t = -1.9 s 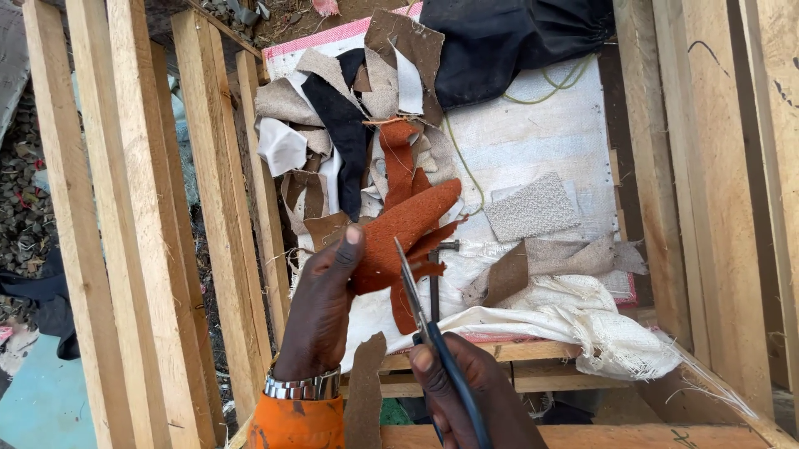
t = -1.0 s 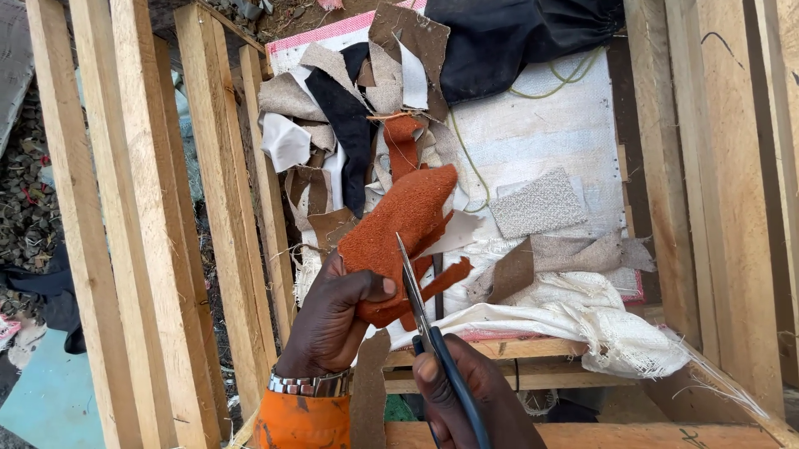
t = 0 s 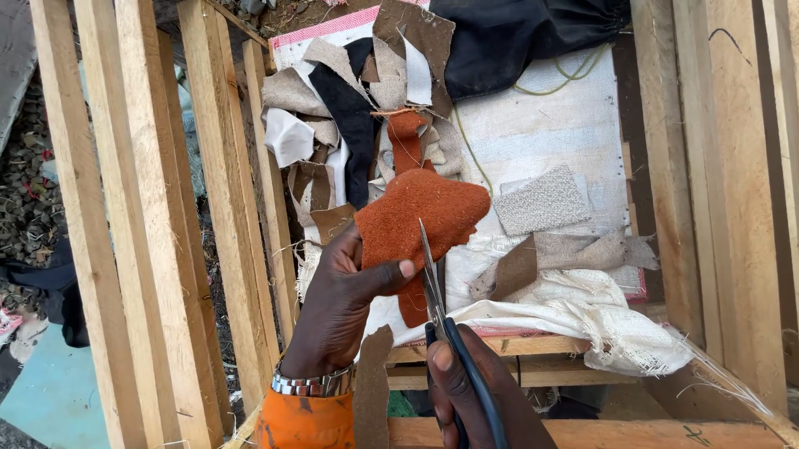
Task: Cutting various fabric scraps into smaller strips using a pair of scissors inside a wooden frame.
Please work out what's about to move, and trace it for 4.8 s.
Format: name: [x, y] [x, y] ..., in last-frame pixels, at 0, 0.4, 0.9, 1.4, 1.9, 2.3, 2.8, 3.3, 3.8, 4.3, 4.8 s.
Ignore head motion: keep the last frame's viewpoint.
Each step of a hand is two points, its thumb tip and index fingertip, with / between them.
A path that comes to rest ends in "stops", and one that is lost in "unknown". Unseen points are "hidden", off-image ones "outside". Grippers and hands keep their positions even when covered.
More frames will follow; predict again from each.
black-handled scissors: [438, 321] [433, 328] [437, 319] [430, 326] [439, 325] [452, 321] [438, 318] [435, 322] [430, 320] [433, 320] [441, 346]
rust-orange fabric strip: [412, 224] [408, 221] [412, 226] [398, 225] [411, 220] [418, 224] [413, 224] [410, 222] [390, 227] [394, 228] [394, 222]
left hand: [413, 264]/[408, 206] [407, 284]/[405, 220] [404, 269]/[413, 213] [403, 257]/[402, 221] [424, 283]/[421, 235] [435, 289]/[444, 232] [421, 267]/[420, 212] [404, 243]/[408, 199] [374, 228]/[388, 201] [408, 251]/[416, 187] [388, 242]/[398, 203]
right hand: [428, 344]/[423, 378] [424, 353]/[427, 388] [418, 351]/[424, 379] [427, 355]/[423, 388] [437, 352]/[427, 390] [443, 344]/[434, 378] [432, 352]/[431, 381] [430, 354]/[431, 383] [436, 368]/[416, 376] [444, 362]/[421, 380] [439, 382]/[443, 407]

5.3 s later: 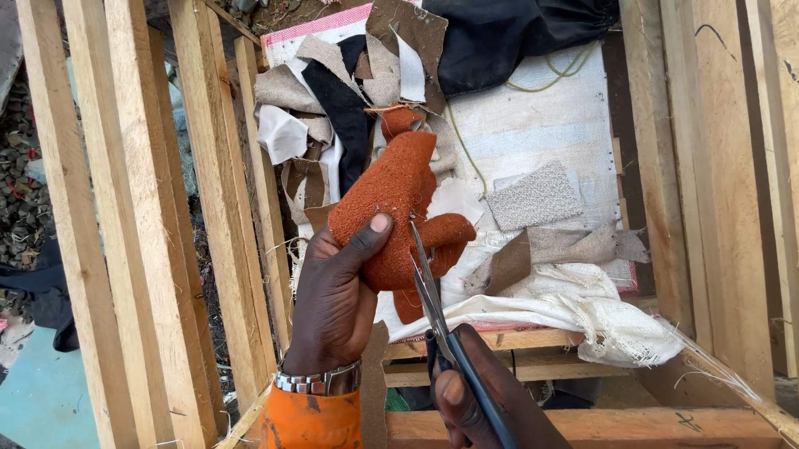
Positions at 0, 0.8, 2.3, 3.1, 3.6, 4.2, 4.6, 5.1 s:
black-handled scissors: [439, 327] [460, 321] [462, 327] [486, 299] [544, 236] [508, 183] [500, 176] [500, 176]
rust-orange fabric strip: [392, 210] [420, 250] [419, 229] [446, 234] [465, 282] [393, 208] [482, 264] [462, 257]
frayed white woven cloth: [556, 309] [556, 309] [556, 309] [556, 309] [556, 309] [556, 309] [536, 290] [533, 296]
left hand: [382, 222]/[385, 189] [416, 233]/[420, 200] [428, 244]/[438, 226] [457, 258]/[470, 232] [455, 299]/[449, 289] [407, 218]/[420, 205] [477, 235]/[494, 242] [462, 235]/[479, 231]
right hand: [447, 371]/[429, 378] [474, 346]/[450, 381] [488, 338]/[450, 408] [508, 313]/[466, 354] [553, 242]/[517, 284] [515, 230]/[538, 194] [505, 338]/[498, 292] [625, 285]/[615, 281]

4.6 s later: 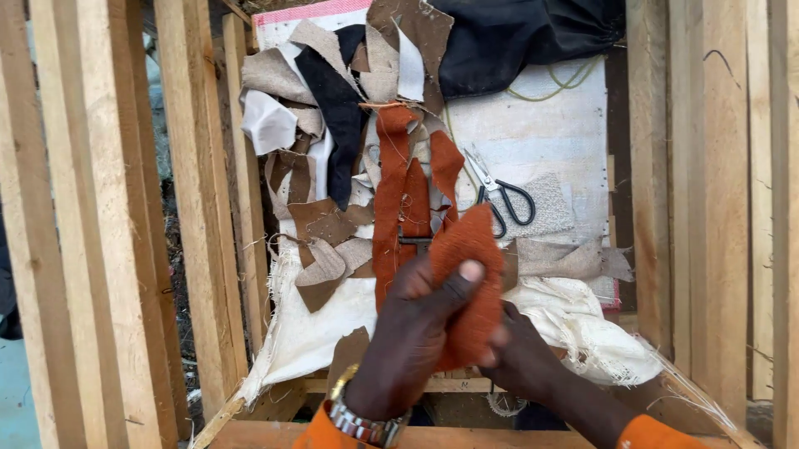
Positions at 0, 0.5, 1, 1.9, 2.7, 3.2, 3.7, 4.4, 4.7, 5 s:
black-handled scissors: [492, 187] [492, 187] [492, 187] [492, 187] [492, 187] [492, 187] [492, 187] [531, 196] [603, 150] [656, 204]
rust-orange fabric strip: [472, 281] [451, 269] [499, 313] [474, 293] [457, 266] [471, 243] stops
frayed white woven cloth: [531, 318] [521, 316] [546, 304] [546, 304] [535, 317] [510, 325] [498, 338] [515, 328] [522, 324] [529, 319]
brown and beige fabric strip: [543, 261] [543, 261] [543, 261] [545, 241] [562, 237] [562, 237] [525, 246] [529, 265] [582, 222] [581, 192]
left hand: [480, 265]/[495, 271] [460, 259]/[477, 253] [515, 313]/[510, 314] [489, 282]/[497, 278] [546, 290]/[542, 240] [619, 344]/[607, 331] [552, 327]/[542, 339] unknown
right hand: [490, 358]/[485, 310] [610, 307]/[600, 302] [609, 322]/[627, 276] [595, 216]/[584, 177] [552, 325]/[550, 325] unknown

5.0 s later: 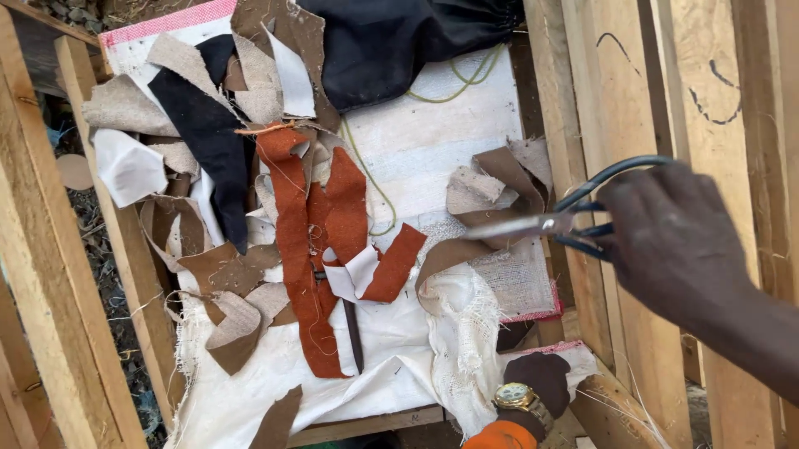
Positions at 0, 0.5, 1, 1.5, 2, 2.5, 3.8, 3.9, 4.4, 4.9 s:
black-handled scissors: [556, 223] [552, 247] [546, 242] [549, 240] [540, 235] [545, 235] [448, 219] stops
frayed white woven cloth: [456, 352] [447, 351] [417, 355] [476, 318] [450, 333] [450, 333] [403, 352] [394, 349] [386, 358] [398, 339]
left hand: [564, 392]/[564, 380] [567, 388]/[568, 369] [521, 419]/[509, 402] [464, 248]/[467, 222] [392, 446]/[420, 403] [236, 378]/[221, 343] [195, 427]/[196, 415] [185, 430]/[192, 414] [191, 406]/[196, 398] [229, 336]/[233, 324]
right hand: [595, 229]/[612, 199] [588, 258]/[598, 233] [578, 261]/[582, 225] [576, 262]/[588, 218] [582, 261]/[588, 214] [570, 266]/[588, 224] [345, 383]/[341, 356] [347, 371]/[350, 368] [350, 337]/[348, 335] [360, 306]/[363, 308]

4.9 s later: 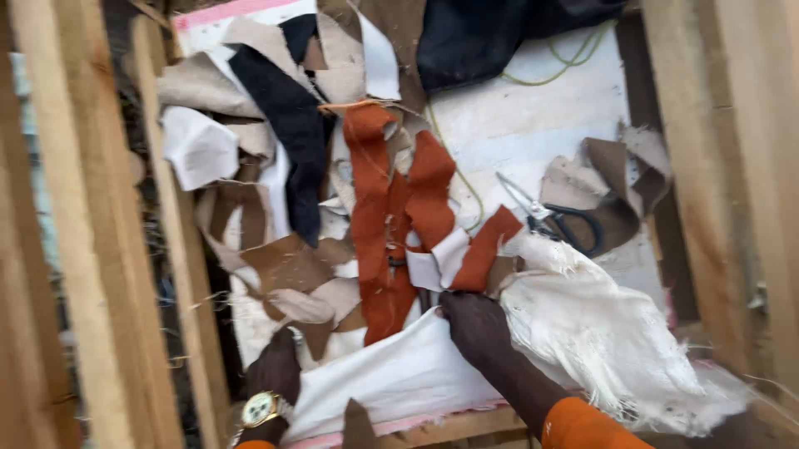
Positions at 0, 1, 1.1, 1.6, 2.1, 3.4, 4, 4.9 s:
black-handled scissors: [539, 212] [539, 212] [539, 212] [539, 212] [539, 212] [539, 212] [544, 207] [550, 198]
rust-orange fabric strip: [477, 258] [477, 258] [477, 258] [477, 258] [477, 258] [477, 258] [481, 249] [414, 317]
frayed white woven cloth: [524, 343] [568, 333] [567, 323] [556, 326] [574, 329] [566, 329] [601, 294] [601, 294]
left hand: [287, 343]/[290, 330] [721, 402]/[639, 296] [717, 383]/[628, 296] [620, 311]/[621, 319] [643, 303]/[632, 291] [520, 418]/[503, 356] [500, 289]/[478, 248] [391, 284]/[350, 235]
right hand: [447, 308]/[450, 311] [690, 309]/[666, 297] [675, 304]/[655, 294] [647, 285]/[631, 271] [693, 341]/[707, 354] [628, 357]/[586, 332] [562, 229]/[562, 199] unknown

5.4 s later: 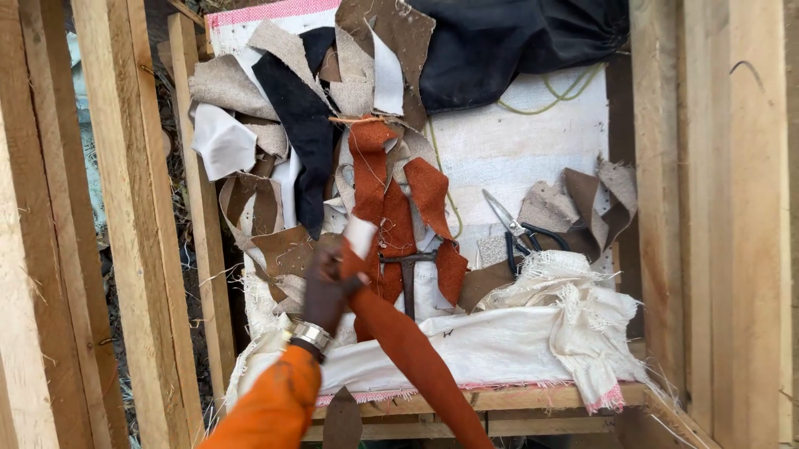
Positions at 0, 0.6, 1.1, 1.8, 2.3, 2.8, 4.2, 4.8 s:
rust-orange fabric strip: [412, 352] [494, 410] [473, 397] [492, 385] [502, 413] [507, 441] [494, 437] [516, 426]
left hand: [369, 280]/[347, 253] outside/[481, 410] [477, 374]/[460, 352] [467, 348]/[468, 323] [469, 375]/[472, 388] [475, 407]/[472, 408] [468, 387]/[470, 393] [530, 374]/[530, 378]

